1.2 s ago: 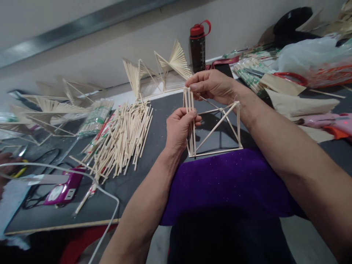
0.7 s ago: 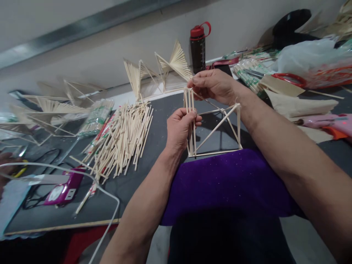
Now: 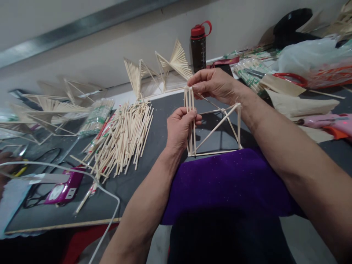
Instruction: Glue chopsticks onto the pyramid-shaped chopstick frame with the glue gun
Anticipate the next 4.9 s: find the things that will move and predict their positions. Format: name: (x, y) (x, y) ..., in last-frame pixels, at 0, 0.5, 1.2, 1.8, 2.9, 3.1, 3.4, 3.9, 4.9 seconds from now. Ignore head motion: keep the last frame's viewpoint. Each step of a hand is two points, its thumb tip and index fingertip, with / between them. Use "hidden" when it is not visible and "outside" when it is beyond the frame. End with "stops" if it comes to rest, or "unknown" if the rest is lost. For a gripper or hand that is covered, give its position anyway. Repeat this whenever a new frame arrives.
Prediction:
left hand: (197, 109)/(195, 113) (197, 109)/(196, 113) (196, 137)/(197, 133) (195, 149)/(197, 148) (198, 151)/(197, 149) (200, 151)/(199, 149) (200, 151)/(200, 149) (202, 151)/(198, 150) (203, 151)/(200, 150)

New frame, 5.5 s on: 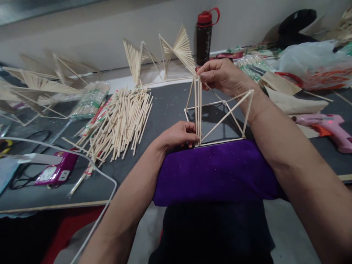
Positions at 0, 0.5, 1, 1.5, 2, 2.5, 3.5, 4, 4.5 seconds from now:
pyramid-shaped chopstick frame: (217, 114) (218, 114) (218, 114) (217, 115) (217, 115) (217, 115) (214, 115) (209, 112) (207, 112)
left hand: (200, 141)/(198, 140) (201, 141)/(201, 139) (201, 141)/(201, 139) (201, 141)/(199, 140) (201, 141)/(199, 139) (201, 141)/(199, 139) (202, 139)/(199, 138) (203, 136)/(200, 137) (204, 134)/(199, 134)
right hand: (197, 77)/(199, 78) (198, 76)/(199, 76) (197, 77)/(199, 76) (198, 77)/(199, 76) (200, 67)/(198, 75) (199, 71)/(200, 75) (236, 148)/(243, 157) (220, 155)/(222, 156) (225, 155)/(222, 151)

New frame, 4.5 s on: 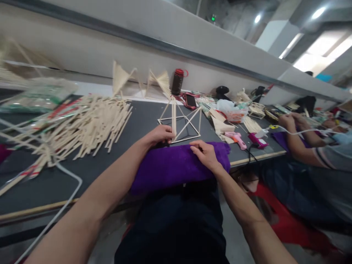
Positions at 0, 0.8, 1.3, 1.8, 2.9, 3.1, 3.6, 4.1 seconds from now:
pink hot glue gun: (236, 138) (236, 136) (246, 134) (265, 130) (197, 143) stops
right hand: (191, 149)/(189, 148) (241, 140)/(242, 142) (248, 137)/(247, 139) (250, 138)/(252, 136) (196, 152)/(196, 150) (196, 152)/(196, 150) (196, 152)/(196, 151) (196, 151)/(199, 153)

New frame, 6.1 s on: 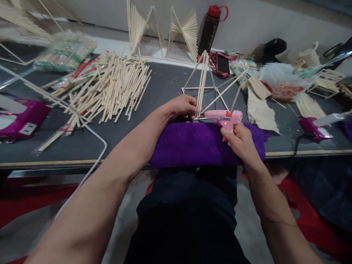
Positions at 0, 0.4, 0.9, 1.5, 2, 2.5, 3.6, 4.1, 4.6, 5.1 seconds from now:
pyramid-shaped chopstick frame: (211, 92) (211, 91) (217, 88) (213, 91) (210, 89) (212, 91) (216, 91) stops
pink hot glue gun: (226, 118) (225, 118) (287, 109) (270, 122) (273, 123) stops
right hand: (222, 130)/(225, 133) (222, 130)/(224, 133) (285, 114)/(279, 115) (270, 115)/(276, 116) (201, 118)/(202, 115) (199, 116)/(201, 118) stops

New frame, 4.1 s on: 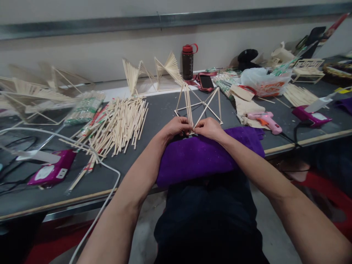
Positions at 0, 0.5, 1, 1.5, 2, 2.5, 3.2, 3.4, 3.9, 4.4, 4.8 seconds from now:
left hand: (192, 129)/(191, 129) (192, 129)/(192, 129) (192, 129)/(191, 129) (192, 129)/(192, 129) (193, 129)/(192, 129) (194, 128)/(195, 127) (189, 120)/(188, 120) (188, 120)/(187, 120) (167, 84)/(166, 89) (180, 81)/(177, 80) (183, 84)/(180, 82)
right hand: (194, 130)/(195, 131) (194, 130)/(196, 132) (193, 131)/(195, 132) (194, 130)/(195, 132) (194, 130)/(196, 132) (197, 125)/(199, 129) (197, 125)/(197, 128) (197, 125)/(198, 130) (203, 59)/(205, 68) (185, 83)/(186, 85) (182, 85)/(185, 88)

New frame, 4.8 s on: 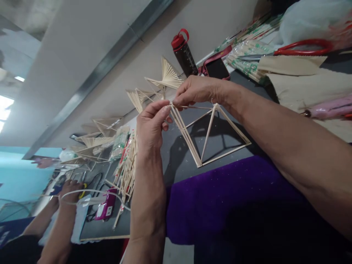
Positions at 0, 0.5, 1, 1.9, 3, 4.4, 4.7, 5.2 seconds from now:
pyramid-shaped chopstick frame: (208, 133) (208, 132) (207, 133) (205, 128) (202, 131) (203, 128) (205, 124) (203, 122)
wooden chopstick: (188, 135) (188, 135) (188, 134) (186, 122) (185, 126) (187, 123) stops
left hand: (171, 107)/(168, 105) (172, 106)/(171, 105) (169, 114)/(166, 103) (176, 117)/(178, 113) (182, 137)/(184, 131) (181, 139)/(183, 137) (186, 142)/(190, 136) (187, 145)/(190, 141)
right hand: (173, 107)/(179, 108) (176, 106)/(179, 108) (175, 104)/(179, 105) (193, 107)/(195, 105) (190, 108)/(194, 108) (228, 118)/(232, 117) (231, 130)/(236, 129) (228, 122)/(231, 125)

